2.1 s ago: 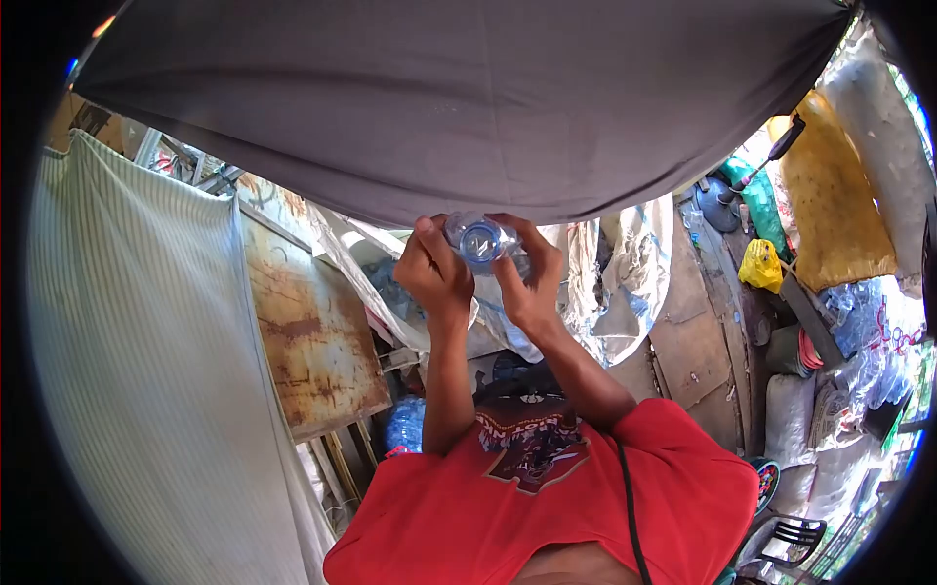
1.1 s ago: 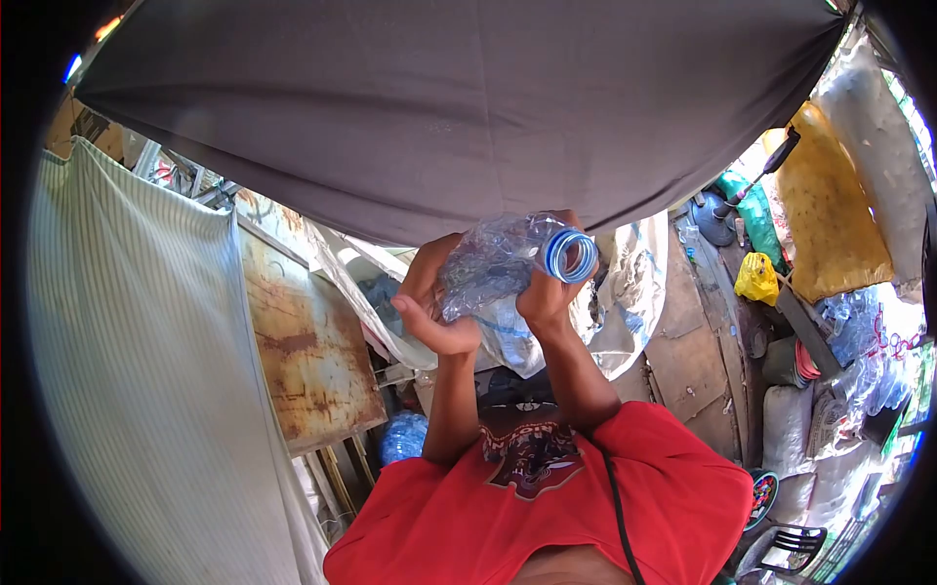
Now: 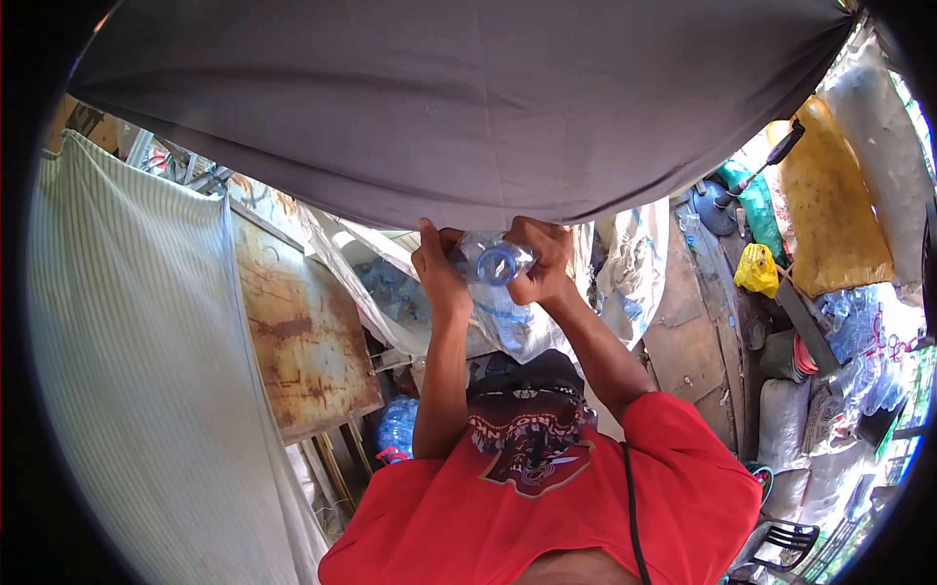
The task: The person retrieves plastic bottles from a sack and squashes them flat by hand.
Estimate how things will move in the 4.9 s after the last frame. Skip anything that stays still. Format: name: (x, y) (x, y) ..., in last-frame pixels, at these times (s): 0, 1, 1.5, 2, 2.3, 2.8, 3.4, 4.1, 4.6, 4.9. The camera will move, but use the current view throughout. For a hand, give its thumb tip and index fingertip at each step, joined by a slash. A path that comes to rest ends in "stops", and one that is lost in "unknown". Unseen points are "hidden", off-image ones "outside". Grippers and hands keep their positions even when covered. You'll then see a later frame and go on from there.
clear plastic bottle with blue neck ring: (489, 260) (507, 257) (518, 343) (509, 352) (505, 360) (495, 320) (494, 313) (522, 387) (510, 396) (536, 432)
left hand: (419, 226)/(461, 244) (481, 276)/(473, 233) (505, 350)/(498, 296) (507, 358)/(499, 313) (470, 354)/(500, 305) (375, 356)/(448, 262) (466, 306)/(475, 294) (507, 357)/(536, 315) (437, 446)/(510, 348) (513, 459)/(576, 386)
right hand: (504, 261)/(514, 250) (530, 264)/(531, 233) (552, 417)/(507, 294) (505, 408)/(507, 316) (490, 412)/(507, 312) (483, 367)/(507, 269) (495, 375)/(515, 261) (513, 410)/(509, 381) (518, 416)/(470, 404) (512, 468)/(464, 435)

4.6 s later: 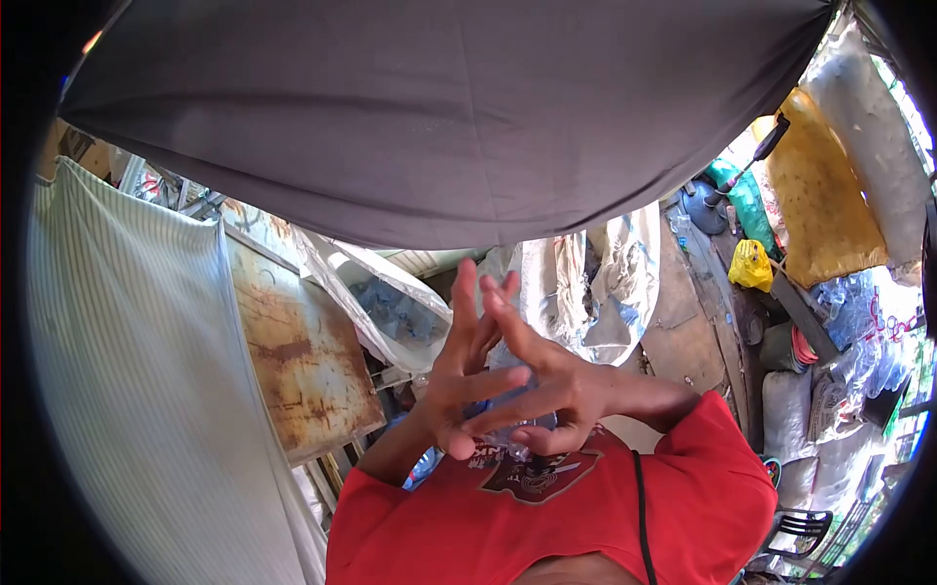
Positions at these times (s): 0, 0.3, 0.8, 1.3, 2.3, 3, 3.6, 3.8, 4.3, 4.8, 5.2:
clear plastic bottle with blue neck ring: (515, 409) (543, 442) hidden hidden (637, 277) (629, 246) hidden hidden hidden hidden hidden
white woven sack of bottles: (387, 307) (387, 307) (387, 307) (387, 307) (387, 307) (387, 307) (387, 307) (388, 304) (393, 308) (395, 316) (431, 320)
left hand: (448, 461)/(513, 365) (522, 469)/(578, 396) (503, 394)/(488, 446) (591, 446)/(610, 428) (597, 236)/(621, 247) (594, 275)/(595, 275) (459, 332)/(448, 328) (469, 339)/(464, 342) (419, 345)/(417, 344) (438, 345)/(439, 341) (466, 354)/(462, 351)
right hand: (524, 428)/(477, 419) (521, 478)/(472, 449) (567, 535)/(498, 505) (545, 468)/(499, 440) (637, 299)/(655, 260) (625, 275)/(646, 250) (534, 328)/(528, 313) (476, 326)/(480, 310) (459, 319)/(463, 322) (467, 308)/(467, 318) (485, 308)/(472, 325)

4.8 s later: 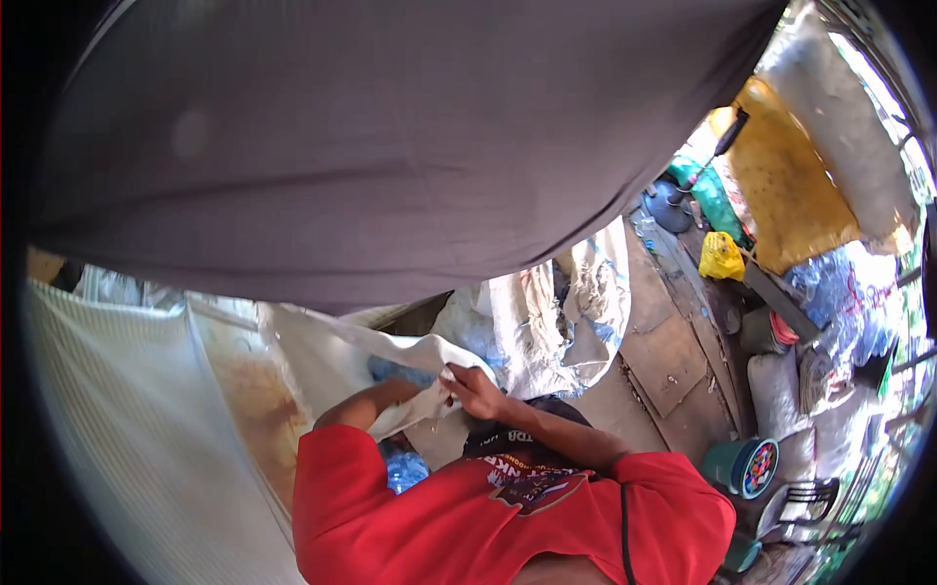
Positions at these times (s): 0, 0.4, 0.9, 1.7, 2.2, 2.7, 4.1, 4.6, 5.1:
large clear plastic bottle with blue neck ring: hidden hidden hidden (394, 377) (477, 378) (621, 315) (668, 355) (662, 331) (633, 301)
white woven sack of bottles: (373, 373) (409, 378) (419, 375) (362, 362) stops
left hand: (419, 398)/(419, 392) (448, 403)/(444, 399) (460, 404)/(453, 398) (395, 394)/(370, 378) (424, 387)/(458, 362) (574, 294)/(602, 304) (609, 304)/(648, 317) (604, 310)/(617, 325) (623, 323)/(622, 320)
right hand: (443, 379)/(444, 386) (460, 403)/(450, 418) (467, 429)/(452, 446) (457, 389)/(465, 395) (499, 354)/(471, 343) (647, 297)/(640, 280) (708, 367)/(709, 357) (697, 332)/(698, 301) (656, 268)/(626, 279)

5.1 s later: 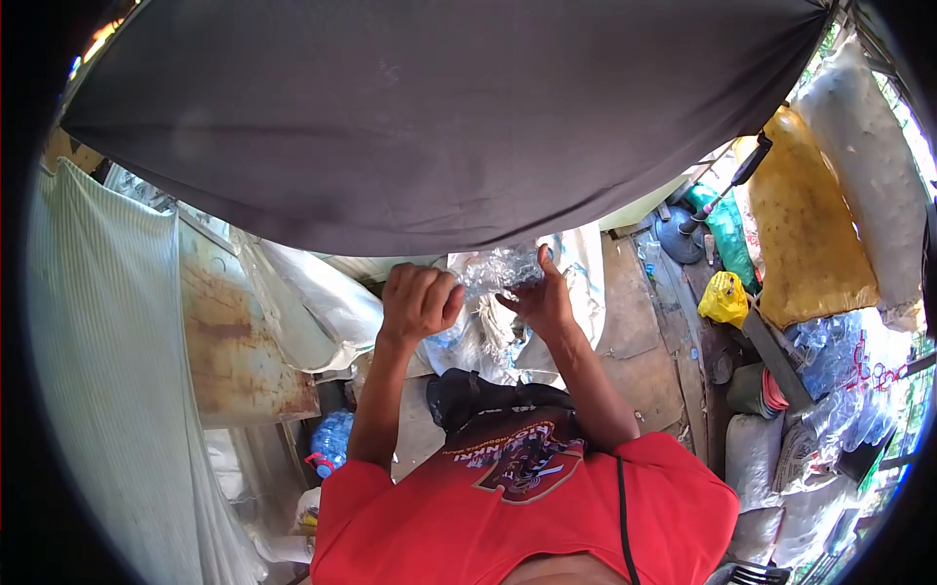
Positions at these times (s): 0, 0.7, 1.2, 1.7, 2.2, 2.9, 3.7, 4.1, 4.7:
large clear plastic bottle with blue neck ring: (495, 271) (502, 266) (496, 248) (498, 257) (499, 262) (501, 261) (501, 263) (479, 259) (504, 232)
left hand: (455, 283)/(447, 276) (490, 317)/(498, 283) (485, 287)/(471, 281) (491, 293)/(479, 272) (502, 291)/(497, 264) (495, 272)/(483, 261) (493, 269)/(484, 261) (461, 244)/(455, 239) (489, 283)/(478, 262)
right hand: (546, 246)/(517, 256) (532, 237)/(507, 231) (494, 281)/(507, 256) (496, 286)/(514, 282) (508, 287)/(511, 258) (504, 271)/(525, 272) (504, 269)/(517, 257) (489, 293)/(504, 250) (509, 295)/(523, 238)

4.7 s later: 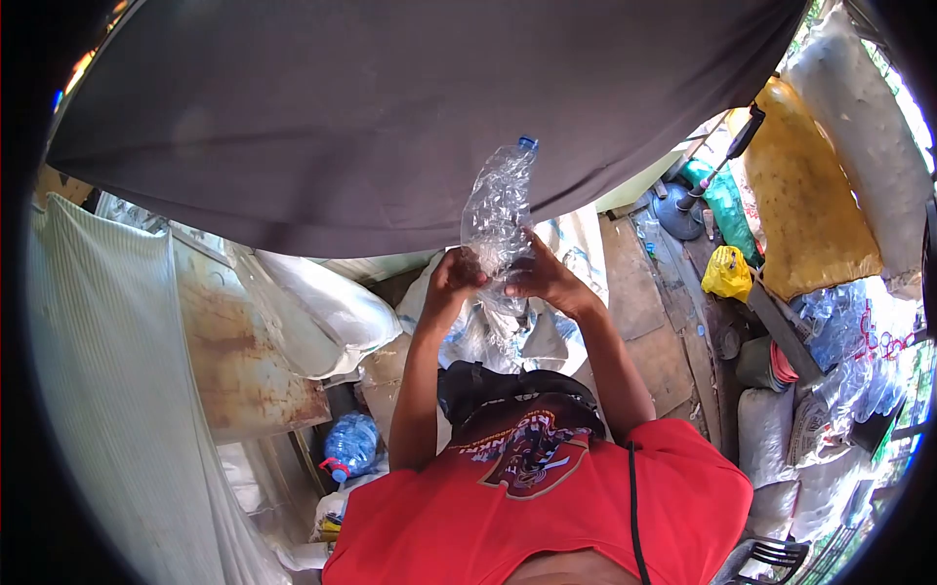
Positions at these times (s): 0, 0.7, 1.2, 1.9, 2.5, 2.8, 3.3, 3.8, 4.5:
large clear plastic bottle with blue neck ring: (498, 222) (494, 233) (501, 240) (520, 260) (548, 251) (523, 256) (460, 274) (426, 287) (421, 297)
left hand: (486, 276)/(474, 255) (490, 275)/(467, 264) (468, 276)/(476, 252) (425, 252)/(465, 246) (462, 254)/(487, 249) (457, 264)/(452, 244) (409, 210)/(426, 235) (351, 206)/(377, 225) (361, 257)/(381, 247)
right hand: (508, 287)/(518, 227) (499, 276)/(518, 271) (508, 263)/(506, 256) (546, 253)/(523, 236) (556, 255)/(551, 244) (590, 252)/(623, 221) (522, 310)/(518, 278) (470, 352)/(458, 338) (486, 322)/(490, 306)

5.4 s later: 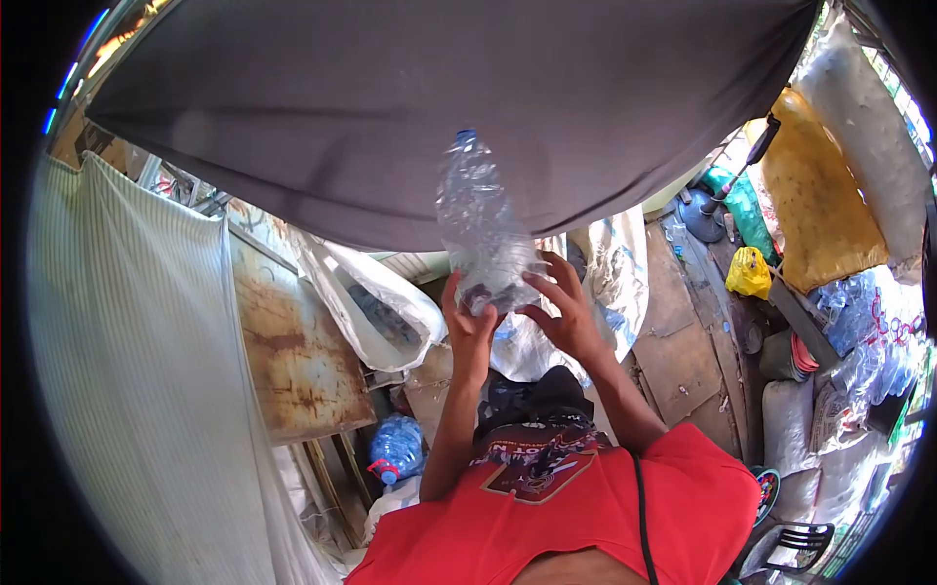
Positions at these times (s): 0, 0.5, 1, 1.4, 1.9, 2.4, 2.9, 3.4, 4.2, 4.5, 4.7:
large clear plastic bottle with blue neck ring: (483, 231) (480, 249) (488, 240) (487, 279) (479, 288) (477, 286) (464, 281) (454, 307) (480, 298) (462, 293) (449, 300)
left hand: (493, 308)/(458, 271) (505, 347)/(477, 311) (486, 311)/(467, 291) (509, 366)/(485, 297) (504, 353)/(479, 312) (493, 383)/(470, 325) (508, 367)/(451, 324) (454, 318)/(441, 285) (490, 326)/(474, 294) (430, 312)/(437, 291) (384, 299)/(420, 311)
right hand: (523, 310)/(523, 277) (512, 342)/(515, 310) (504, 299)/(518, 297) (520, 291)/(526, 293) (529, 307)/(528, 265) (507, 363)/(508, 317) (511, 336)/(503, 300) (504, 388)/(499, 343) (514, 306)/(530, 273) (489, 315)/(510, 281) (472, 342)/(494, 286)

